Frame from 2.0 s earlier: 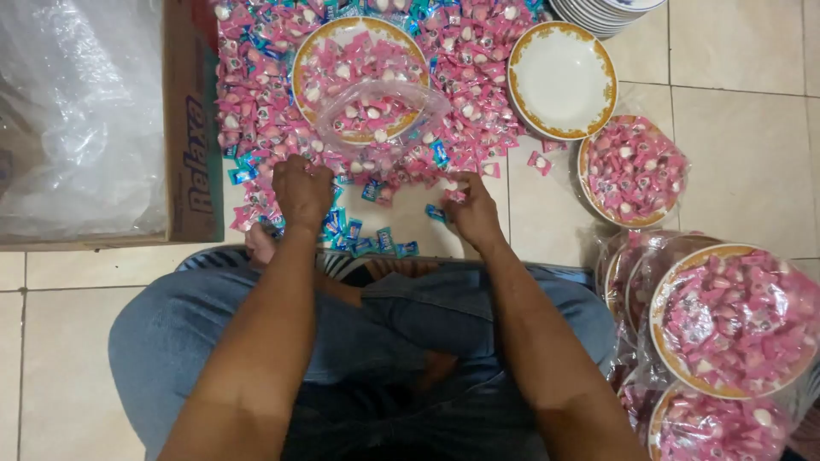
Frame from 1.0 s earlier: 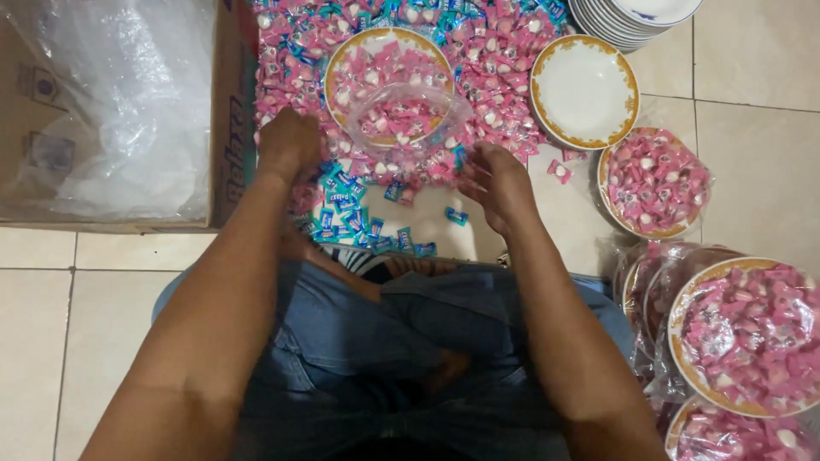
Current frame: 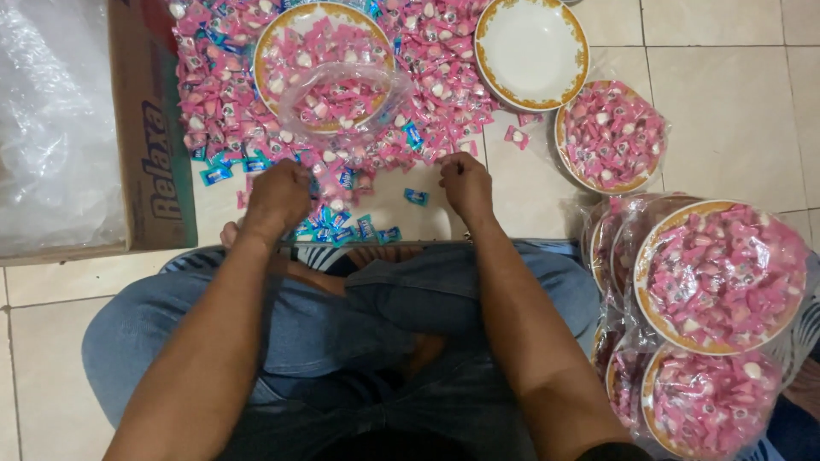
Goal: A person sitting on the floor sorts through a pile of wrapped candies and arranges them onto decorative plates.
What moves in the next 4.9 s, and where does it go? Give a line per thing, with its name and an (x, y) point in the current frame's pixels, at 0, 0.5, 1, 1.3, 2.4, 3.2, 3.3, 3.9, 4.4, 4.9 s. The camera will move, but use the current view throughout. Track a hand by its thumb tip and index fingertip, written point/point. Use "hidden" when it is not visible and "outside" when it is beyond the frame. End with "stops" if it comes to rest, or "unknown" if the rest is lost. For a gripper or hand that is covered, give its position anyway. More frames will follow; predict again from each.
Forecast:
left hand: (301, 175)/(305, 178) (288, 167)/(288, 172) (286, 191)/(275, 186) (298, 200)/(296, 196) (304, 180)/(305, 158) (349, 184)/(342, 166) (348, 155)/(343, 126) (292, 134)/(302, 139) (319, 162)/(318, 165) (344, 194)/(342, 178)
right hand: (447, 166)/(440, 164) (430, 183)/(426, 175) (428, 181)/(430, 175) (458, 161)/(464, 157) (451, 166)/(461, 145) (431, 170)/(436, 157) (411, 155)/(413, 147) (464, 125)/(456, 129) (437, 175)/(440, 167) (448, 166)/(451, 160)

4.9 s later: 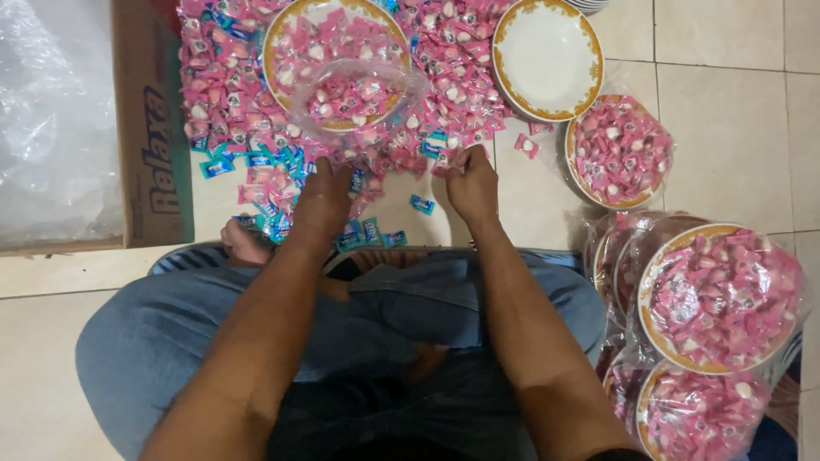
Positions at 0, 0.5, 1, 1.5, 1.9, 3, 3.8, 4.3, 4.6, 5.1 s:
gold-rimmed plate of pink candies in clear bag: (337, 64) (337, 64) (337, 64) (337, 64) (337, 64) (328, 55) (322, 47) (335, 51) stops
left hand: (346, 193)/(345, 176) (314, 147)/(321, 155) (345, 202)/(341, 194) (338, 172)/(322, 180) (364, 201)/(366, 191) (316, 127)/(296, 124) (313, 125)/(304, 114) (341, 185)/(337, 155) (358, 186)/(346, 174) (278, 173)/(262, 174)
right hand: (456, 171)/(460, 165) (438, 170)/(447, 157) (435, 177)/(439, 172) (389, 198)/(381, 189) (400, 213)/(393, 199) (345, 135)/(347, 99) (356, 95)/(328, 83) (447, 177)/(439, 167) (425, 179)/(418, 159) (435, 183)/(439, 176)

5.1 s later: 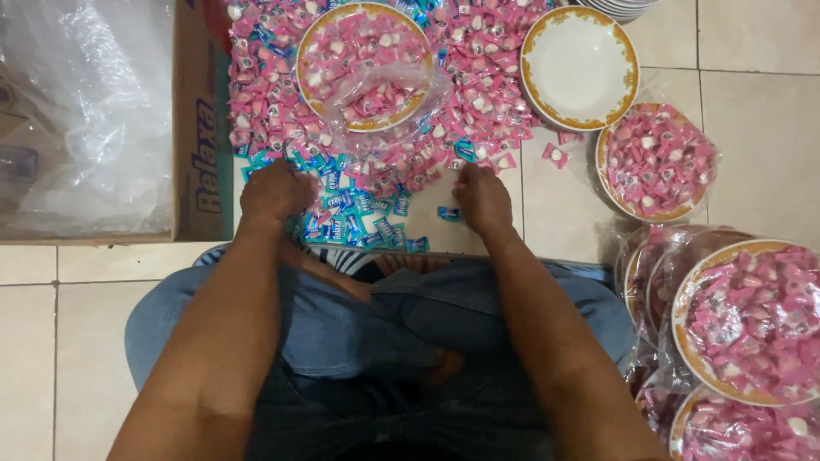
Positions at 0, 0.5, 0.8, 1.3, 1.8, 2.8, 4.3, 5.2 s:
left hand: (305, 177)/(292, 179) (335, 186)/(329, 186) (284, 146)/(282, 152) (320, 180)/(315, 176) (342, 175)/(345, 186) (351, 46)/(331, 58) (340, 177)/(336, 181) (358, 188)/(346, 191)
right hand: (456, 190)/(461, 183) (501, 155)/(499, 152) (451, 184)/(455, 169) (452, 166)/(443, 153) (445, 179)/(447, 174) (436, 60)/(422, 72) (528, 157)/(528, 152) (454, 167)/(439, 151)

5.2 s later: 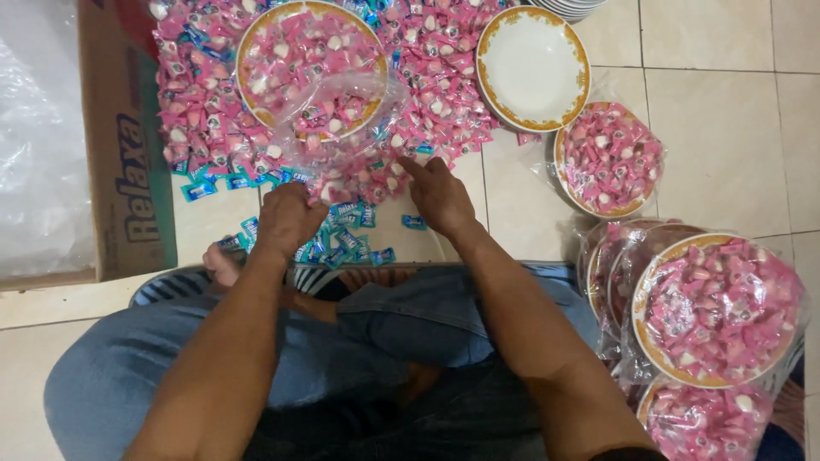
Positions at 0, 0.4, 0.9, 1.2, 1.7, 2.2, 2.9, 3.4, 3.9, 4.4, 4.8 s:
gold-rimmed plate of pink candies in clear bag: (311, 72) (311, 72) (311, 72) (311, 72) (312, 67) (309, 65) (293, 64) (305, 107) (352, 140) (365, 235) (361, 278)
left hand: (319, 205)/(307, 208) (302, 185)/(302, 180) (319, 201)/(319, 186) (333, 216)/(333, 208) (328, 83)/(306, 94) (300, 118)/(275, 97) (295, 102)/(298, 101) (285, 84)/(294, 81) (309, 59)/(289, 62) (374, 16)/outside (390, 258)/(411, 161)
right hand: (419, 181)/(404, 164) (421, 192)/(419, 185) (405, 194)/(400, 164) (407, 204)/(400, 191) (364, 120)/(362, 119) (327, 124)/(331, 120) (316, 70)/(312, 81) (360, 106)/(369, 96) (532, 26)/outside (442, 241)/(428, 202) (458, 254)/(434, 227)

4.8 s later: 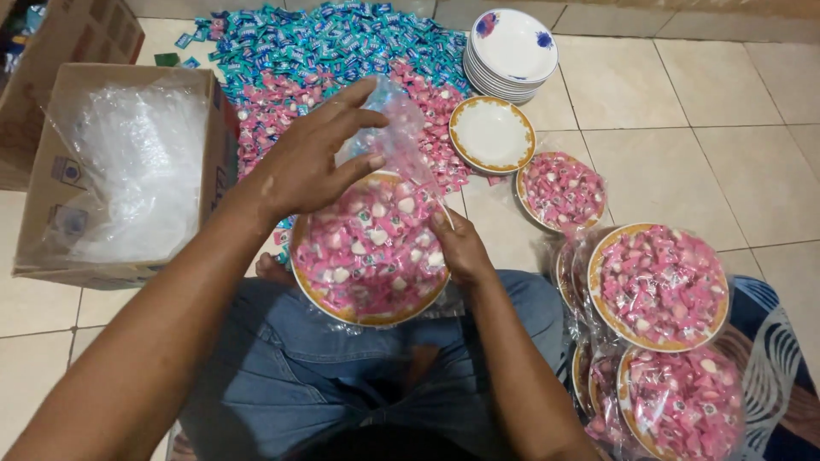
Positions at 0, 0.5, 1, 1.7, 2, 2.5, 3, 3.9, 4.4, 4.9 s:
gold-rimmed plate of pink candies in clear bag: (372, 248) (386, 263) (377, 208) (365, 207) (384, 221) (375, 196) (437, 165) (571, 188) stops
left hand: (379, 161)/(387, 121) (339, 211)/(368, 217) (289, 232)/(326, 207) (294, 222)/(286, 224) (289, 228)/(298, 215) (297, 215)/(264, 245) (370, 161)/(404, 170) (327, 195)/(336, 207) (337, 205)/(341, 213) (358, 219)/(353, 212)
right hand: (432, 213)/(419, 207) (465, 208)/(445, 208) (459, 192)/(443, 183) (446, 195)/(438, 156) (425, 129)/(399, 127) (496, 209)/(434, 168) (494, 192)/(480, 194) (555, 217)/(558, 209) (490, 172)/(490, 179) (471, 165)/(475, 163)

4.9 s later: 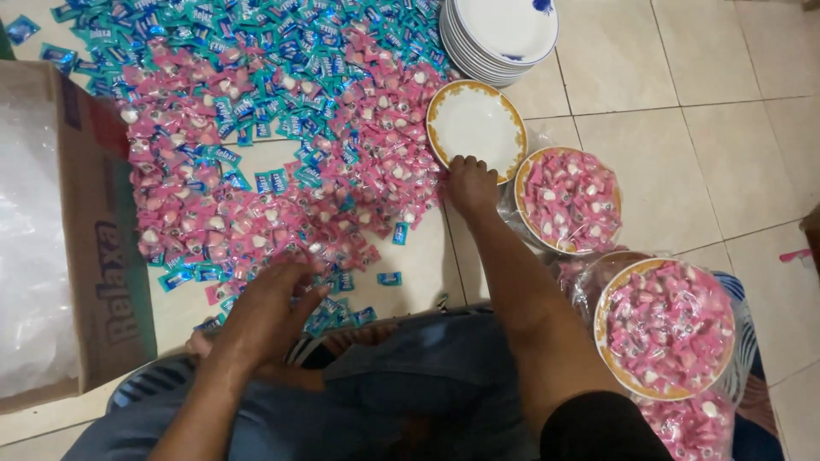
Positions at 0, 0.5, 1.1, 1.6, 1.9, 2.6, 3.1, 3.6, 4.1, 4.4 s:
empty gold-rimmed plate: (477, 129) (461, 110) (370, 115) (344, 175) (315, 119) (317, 144) stops
empty clear plastic bag: hidden hidden hidden hidden hidden hidden (10, 322) outside (292, 459) (276, 358)
left hand: (325, 293)/(316, 275) (330, 294)/(319, 275) (322, 287)/(314, 273) (330, 300)/(316, 282) (330, 296)/(317, 282) (73, 257)/(1, 247) (32, 319)/(12, 325) outside (160, 445)/(193, 433) outside/(53, 214)
right hand: (455, 174)/(458, 171) (455, 131)/(457, 123) (372, 162)/(371, 145) (374, 215)/(363, 203) (329, 155)/(314, 149) (402, 266)/(395, 250) (398, 282)/(391, 273) (346, 356)/(346, 275) (369, 413)/(370, 413) (389, 392)/(378, 369)

